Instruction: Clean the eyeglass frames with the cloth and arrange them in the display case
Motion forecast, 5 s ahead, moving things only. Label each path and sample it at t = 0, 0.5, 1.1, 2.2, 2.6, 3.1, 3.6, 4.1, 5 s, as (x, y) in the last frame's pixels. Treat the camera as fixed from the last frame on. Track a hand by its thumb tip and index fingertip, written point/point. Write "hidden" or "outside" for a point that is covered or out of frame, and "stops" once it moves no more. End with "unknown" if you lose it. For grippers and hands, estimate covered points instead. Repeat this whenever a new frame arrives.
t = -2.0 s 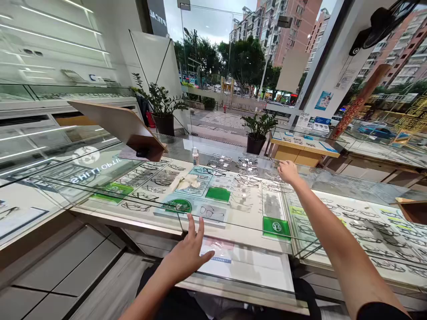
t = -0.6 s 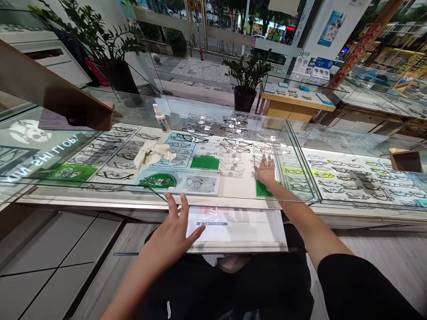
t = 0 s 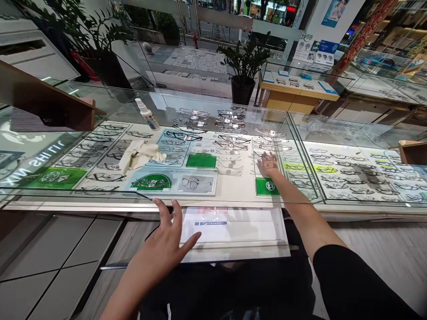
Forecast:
thin metal eyeglasses: hidden hidden hidden (268, 126) (241, 182) (248, 200) (265, 167) (266, 165) (266, 162)

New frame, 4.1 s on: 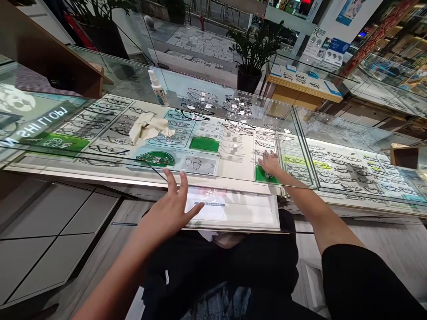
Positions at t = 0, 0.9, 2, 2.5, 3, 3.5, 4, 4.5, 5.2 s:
thin metal eyeglasses: hidden hidden hidden hidden hidden (277, 128) (278, 123) (251, 204) (264, 166)
right hand: (258, 159)/(264, 154) (262, 156)/(264, 152) (263, 158)/(263, 155) (242, 171)/(249, 175) (258, 145)/(263, 152) (277, 127)/(276, 131) (279, 127)/(279, 127) (267, 217)/(251, 188) (261, 171)/(265, 168)

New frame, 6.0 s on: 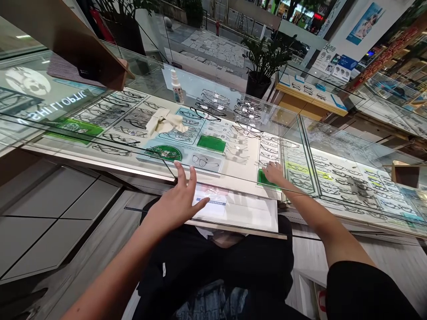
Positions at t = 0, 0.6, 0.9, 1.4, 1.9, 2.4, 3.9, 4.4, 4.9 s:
light thin-rimmed eyeglasses: hidden hidden hidden (279, 143) (250, 216) (268, 186) (269, 179) stops
right hand: (263, 167)/(267, 165) (249, 192)/(251, 188) (266, 166)/(269, 174) (281, 146)/(282, 146) (265, 235)/(252, 212) (261, 196)/(266, 183) (262, 147)/(259, 142) unknown

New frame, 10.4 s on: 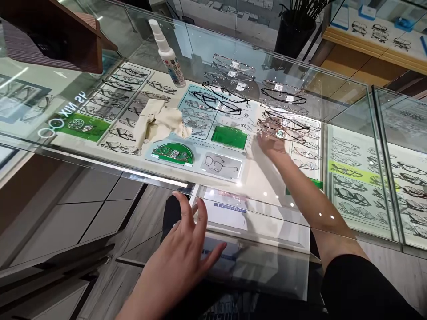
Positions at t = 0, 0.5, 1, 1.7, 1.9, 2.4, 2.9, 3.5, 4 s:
dark wire eyeglasses with tag: (283, 96) (283, 96) (283, 96) (284, 98) (281, 97) (281, 88) (343, 171) (288, 240) (271, 194)
left hand: (224, 240)/(205, 202) (219, 233)/(204, 198) (217, 235)/(199, 196) (281, 97)/(279, 91) (278, 98)/(276, 93) (280, 93)/(275, 90) (364, 184)/(337, 168) (279, 243)/(276, 249) (270, 196)/(267, 197)
right hand: (244, 141)/(245, 134) (242, 256)/(243, 256) (378, 129)/(368, 126) (366, 130)/(358, 129) (364, 130)/(357, 129) (367, 130)/(358, 130) (366, 129)/(358, 131) (363, 129)/(355, 130) (357, 130)/(353, 132)

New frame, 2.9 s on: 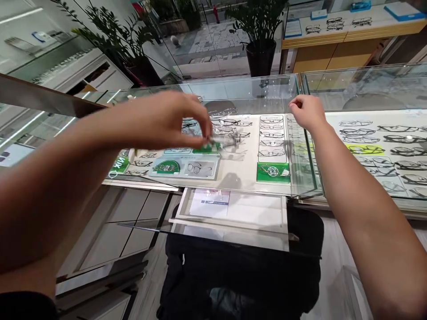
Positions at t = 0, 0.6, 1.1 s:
dark wire eyeglasses with tag: (223, 140) (238, 212) (243, 184)
left hand: (209, 142)/(207, 138) (223, 212)/(224, 219) (238, 185)/(238, 187)

